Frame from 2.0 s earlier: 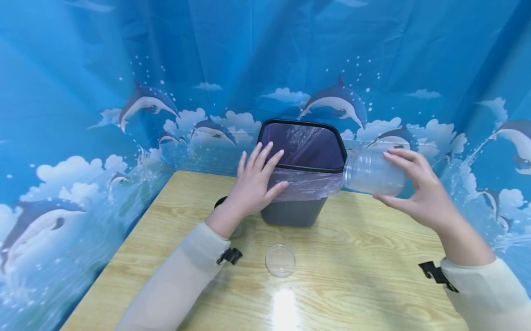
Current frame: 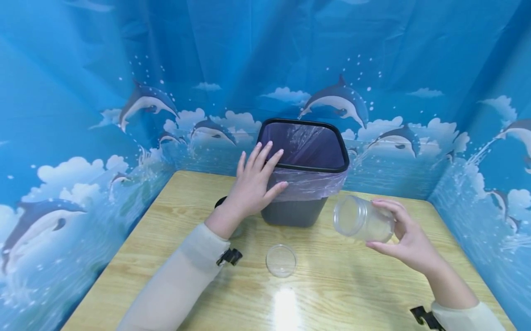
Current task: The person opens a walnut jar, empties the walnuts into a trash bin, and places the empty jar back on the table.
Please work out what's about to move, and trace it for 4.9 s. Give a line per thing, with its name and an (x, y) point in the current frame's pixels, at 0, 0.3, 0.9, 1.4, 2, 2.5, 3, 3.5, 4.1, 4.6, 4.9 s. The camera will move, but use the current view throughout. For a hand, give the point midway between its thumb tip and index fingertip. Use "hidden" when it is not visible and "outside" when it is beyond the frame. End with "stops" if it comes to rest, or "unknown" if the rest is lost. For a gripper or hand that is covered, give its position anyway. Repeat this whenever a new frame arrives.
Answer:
clear plastic jar: (364, 220) (361, 222) (356, 228) (355, 229) (354, 230) (353, 231) (353, 231) (352, 232) stops
right hand: (371, 223) (369, 226) (364, 231) (362, 233) (361, 234) (360, 234) (360, 235) (359, 235) stops

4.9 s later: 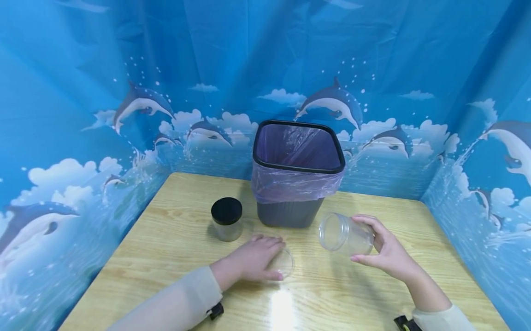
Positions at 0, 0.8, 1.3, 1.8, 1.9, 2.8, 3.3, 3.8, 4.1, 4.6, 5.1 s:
clear plastic jar: (347, 235) (343, 237) (343, 238) (341, 239) (340, 240) (337, 242) (336, 244) (333, 245) stops
clear round jar lid: (279, 262) (279, 262) (280, 262) (286, 252) (288, 251) (296, 247) (296, 247) (297, 246) (300, 245) (303, 244) (308, 241)
left hand: (284, 260) (282, 261) (282, 259) (287, 249) (289, 249) (298, 245) (299, 245) (305, 242) (307, 241) (309, 242) (314, 242)
right hand: (353, 238) (350, 240) (349, 241) (347, 242) (346, 242) (343, 244) (340, 245) (338, 247) stops

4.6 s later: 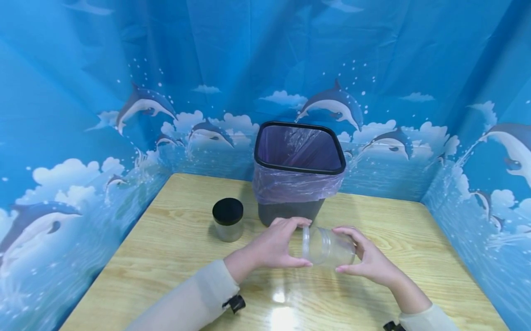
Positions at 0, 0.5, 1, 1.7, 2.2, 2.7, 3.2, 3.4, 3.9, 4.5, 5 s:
clear round jar lid: (304, 244) (309, 241) (312, 240) (315, 241) (315, 242) (317, 244) (317, 239) stops
left hand: (310, 243) (315, 242) (321, 240) (323, 240) (325, 243) (324, 249) (319, 236) (318, 237) (320, 239) (320, 244) (319, 236)

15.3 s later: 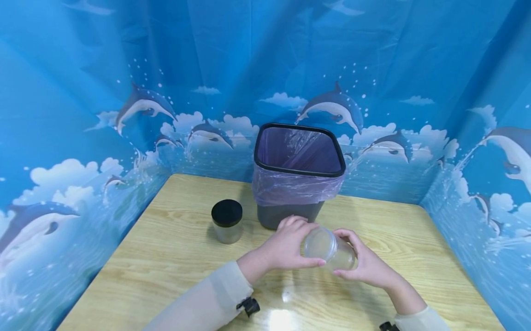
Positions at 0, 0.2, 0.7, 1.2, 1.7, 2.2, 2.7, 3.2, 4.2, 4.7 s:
clear plastic jar: (331, 251) (330, 252) (330, 253) (329, 252) (335, 247) (345, 242) (351, 240) (352, 238) (355, 239) (358, 241)
clear round jar lid: (319, 246) (320, 247) (320, 249) (320, 247) (327, 241) (339, 234) (346, 229) (348, 228) (353, 229) (359, 231)
left hand: (321, 245) (322, 245) (322, 247) (321, 246) (314, 240) (303, 235) unknown
right hand: (333, 253) (333, 254) (331, 255) (332, 255) (338, 250) (349, 243) (355, 240) (357, 238) (360, 240) (361, 242)

